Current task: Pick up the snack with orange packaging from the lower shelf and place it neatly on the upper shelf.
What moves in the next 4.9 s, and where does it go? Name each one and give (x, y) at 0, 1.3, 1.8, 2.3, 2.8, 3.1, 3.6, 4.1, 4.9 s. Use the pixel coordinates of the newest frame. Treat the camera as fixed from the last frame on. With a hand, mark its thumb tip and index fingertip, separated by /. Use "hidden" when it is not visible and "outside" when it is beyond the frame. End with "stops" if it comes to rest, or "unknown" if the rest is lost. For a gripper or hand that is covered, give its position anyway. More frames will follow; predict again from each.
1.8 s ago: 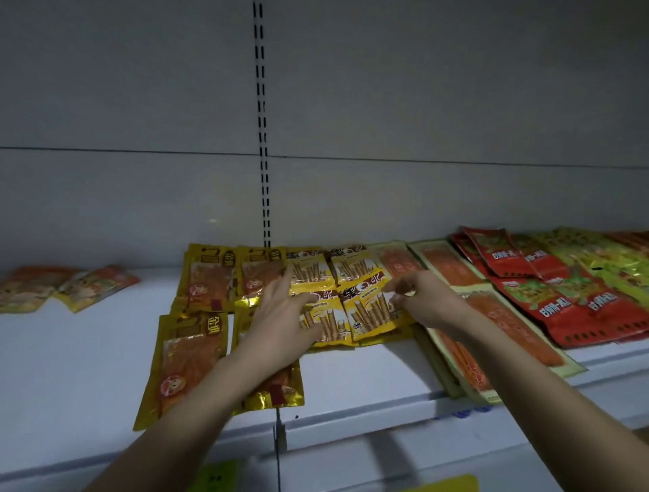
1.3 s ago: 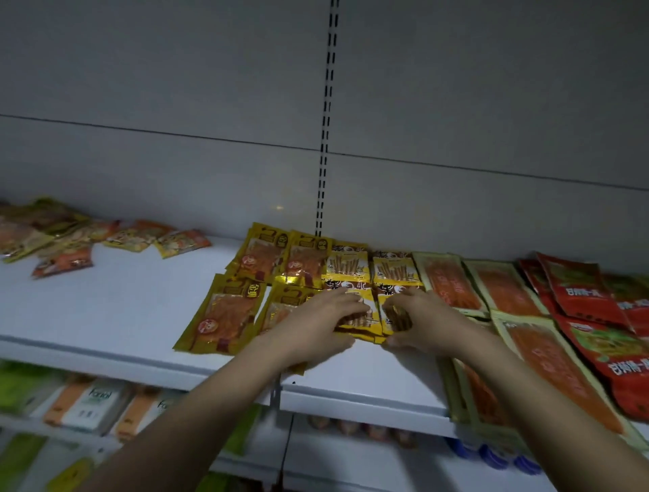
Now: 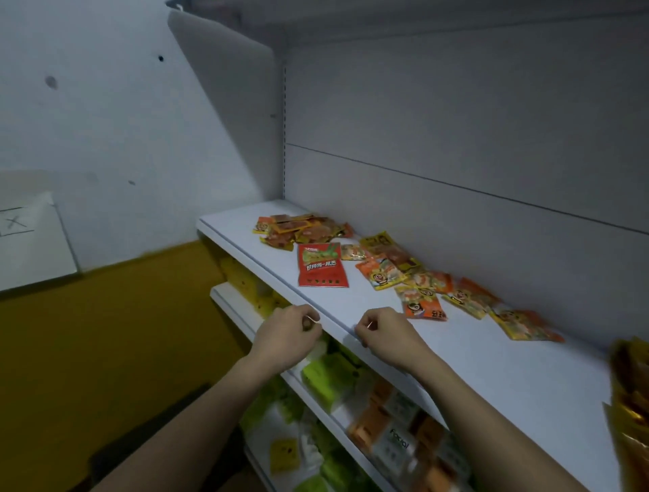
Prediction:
small orange spicy-strip packet: hidden (277, 213) (274, 198) (277, 192) (279, 201) (273, 195) (275, 190) stops
small orange spicy-strip packet: hidden hidden hidden (301, 219) (292, 187) (281, 199) (285, 200) (283, 195) (282, 194)
small orange spicy-strip packet: hidden hidden hidden (282, 195) (282, 195) (288, 200) (298, 208) (281, 183) (283, 192)
left hand: (321, 321)/(321, 318) (262, 206)/(268, 206) (271, 204)/(274, 201) (277, 196)/(276, 191) (281, 202)/(280, 198) (280, 194)/(286, 198) (282, 200)/(284, 195) (282, 197)/(285, 189) (285, 203)/(284, 193)
right hand: (358, 327)/(358, 339) (287, 217)/(282, 216) (286, 187)/(282, 191) (311, 212)/(320, 220) (297, 188)/(296, 188) (282, 207)/(282, 206) (305, 216)/(316, 219) (288, 195)/(288, 194) (302, 217)/(313, 217)

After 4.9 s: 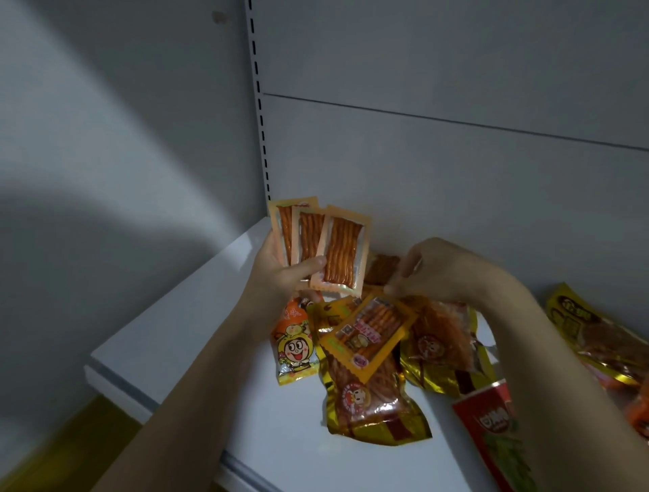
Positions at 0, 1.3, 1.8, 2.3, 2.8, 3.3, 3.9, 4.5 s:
small orange spicy-strip packet: (285, 227) (263, 219) (277, 213) (518, 249) hidden hidden hidden hidden
small orange spicy-strip packet: (309, 236) (285, 233) (305, 230) (610, 285) hidden hidden hidden hidden
small orange spicy-strip packet: (343, 252) (301, 232) (413, 248) (622, 278) hidden hidden hidden hidden
small orange spicy-strip packet: (367, 333) (320, 232) (350, 234) outside hidden hidden hidden hidden
left hand: (327, 260)/(311, 230) (312, 246)/(301, 221) (303, 235)/(306, 213) (570, 282)/(585, 259) unknown
right hand: (383, 290)/(401, 279) (326, 259)/(321, 257) (346, 238)/(347, 231) outside/(639, 288) unknown

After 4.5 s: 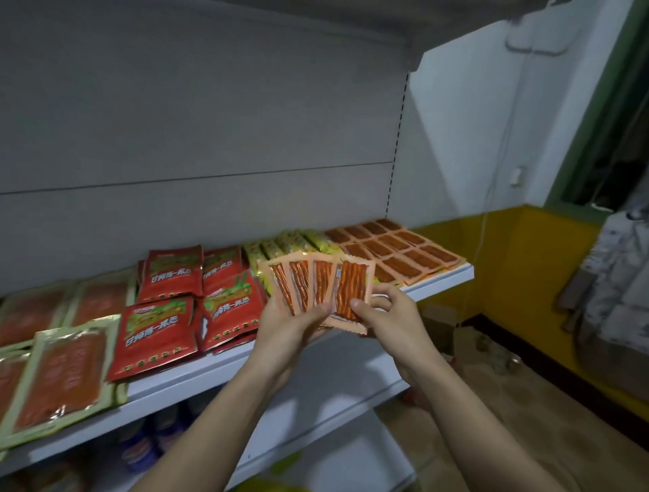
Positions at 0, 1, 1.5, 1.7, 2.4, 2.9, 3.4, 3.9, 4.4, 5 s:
small orange spicy-strip packet: (280, 284) (337, 206) (379, 207) (384, 209) (404, 214) (421, 213) (422, 198) (430, 221) (395, 232) (412, 232)
small orange spicy-strip packet: (300, 283) (327, 213) (361, 216) (363, 226) (372, 229) (399, 227) (409, 247) (405, 263) stops
small orange spicy-strip packet: (322, 284) (329, 224) (356, 228) (367, 241) (361, 249) stops
small orange spicy-strip packet: (351, 291) (370, 240) (392, 272) stops
left hand: (330, 308)/(323, 282) (338, 224)/(332, 218) (373, 225)/(364, 221) (361, 231)/(361, 226) (368, 235)/(368, 229) (396, 226)/(393, 225) (373, 218)/(376, 215) (398, 236)/(381, 234) (373, 234)/(367, 239) (280, 300)/(264, 324)
right hand: (351, 299)/(357, 291) (367, 244)/(369, 246) (372, 213)/(371, 204) (386, 230)/(380, 216) (383, 258)/(379, 247) (393, 223)/(389, 213) (405, 241)/(403, 235) (397, 225)/(393, 221) (375, 237)/(375, 225) (293, 285)/(290, 292)

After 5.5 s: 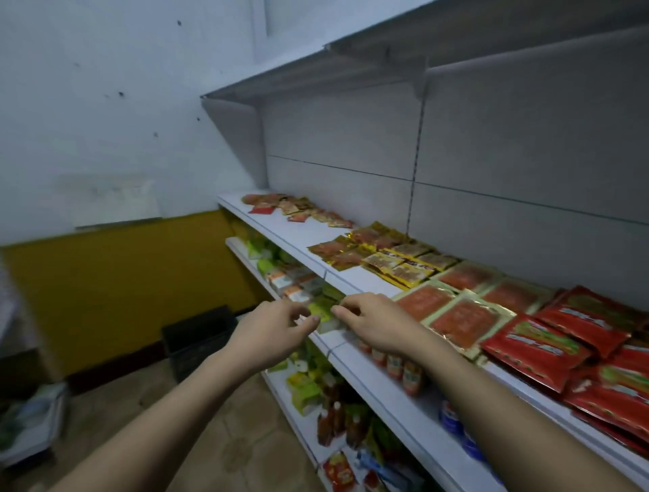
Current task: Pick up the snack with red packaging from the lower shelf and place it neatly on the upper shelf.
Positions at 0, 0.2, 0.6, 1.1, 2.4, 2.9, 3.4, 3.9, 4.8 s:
red snack bag with green picture: (263, 209) (263, 209) (263, 209) (263, 209) (258, 184) (251, 185) (226, 180) (238, 181) (285, 184)
left hand: (325, 312)/(317, 316) (290, 283)/(285, 288) (269, 239)/(265, 244) (233, 213)/(232, 217) (253, 189)/(253, 187) (247, 182)/(251, 182) (219, 176)/(226, 179) (233, 182)/(235, 181) (282, 186)/(283, 186)
right hand: (330, 306)/(348, 328) (288, 278)/(301, 293) (268, 230)/(274, 240) (235, 215)/(239, 220) (260, 187)/(262, 180) (259, 180)/(260, 179) (219, 179)/(225, 182) (242, 180)/(242, 183) (299, 199)/(306, 201)

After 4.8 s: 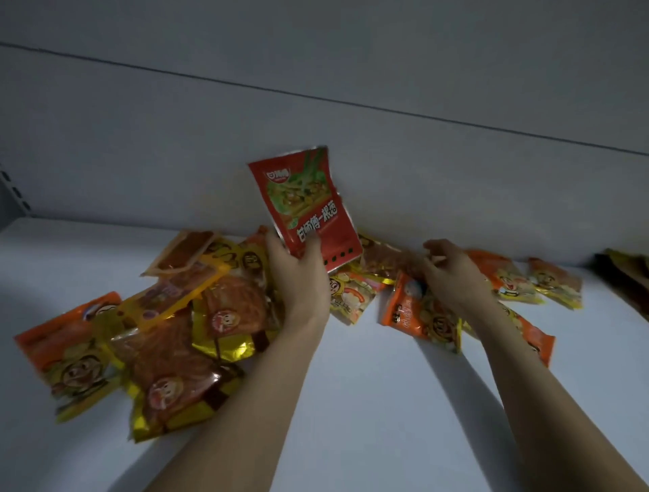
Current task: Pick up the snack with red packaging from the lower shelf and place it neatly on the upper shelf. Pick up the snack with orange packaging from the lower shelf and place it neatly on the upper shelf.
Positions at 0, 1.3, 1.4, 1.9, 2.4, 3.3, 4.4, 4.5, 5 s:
red snack bag with green picture: (305, 210) (386, 228) (382, 228) (444, 225) outside outside outside outside hidden
left hand: (312, 226)/(296, 218) (376, 243)/(367, 227) (374, 239)/(365, 226) (375, 255)/(377, 253) outside/(644, 323) outside outside outside outside
right hand: (416, 254)/(422, 246) (419, 235)/(420, 222) (401, 247)/(407, 224) (462, 250)/(469, 229) outside outside outside outside outside

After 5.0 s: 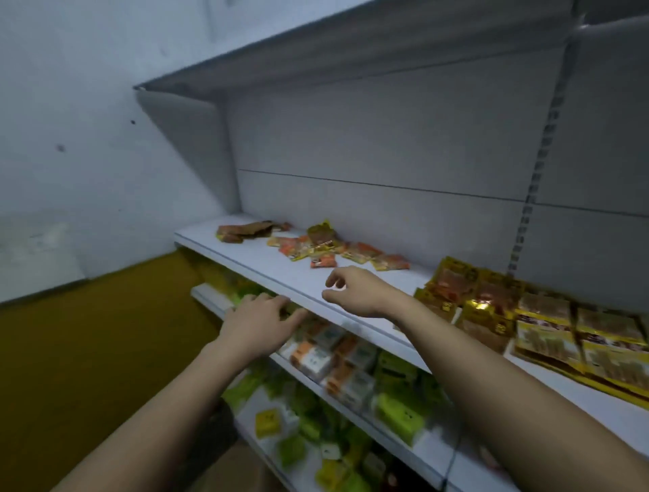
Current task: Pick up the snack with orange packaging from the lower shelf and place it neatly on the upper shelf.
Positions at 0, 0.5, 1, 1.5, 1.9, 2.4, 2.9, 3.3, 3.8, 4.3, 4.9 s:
small orange spicy-strip packet: hidden hidden hidden hidden (250, 221) (254, 228) (259, 236) (265, 224) (266, 215) (260, 220) (281, 250)
small orange spicy-strip packet: (256, 223) (256, 223) (256, 223) (256, 223) (256, 223) (256, 223) (259, 223) (256, 222) (250, 211) (247, 210) (275, 239)
left hand: (307, 306)/(290, 299) (222, 268)/(214, 268) (221, 244)/(217, 248) (210, 227)/(212, 226) (221, 228)/(221, 221) (214, 228)/(217, 219) (254, 224)/(250, 226) (248, 228)/(246, 224) (242, 213)/(245, 208) (244, 214)/(249, 210) (268, 246)/(273, 241)
right hand: (319, 290)/(325, 283) (236, 267)/(243, 270) (242, 243)/(244, 249) (226, 224)/(230, 219) (219, 227)/(229, 224) (228, 226)/(237, 225) (244, 233)/(262, 227) (261, 222)/(262, 220) (263, 213)/(262, 209) (251, 215)/(253, 217) (277, 243)/(279, 245)

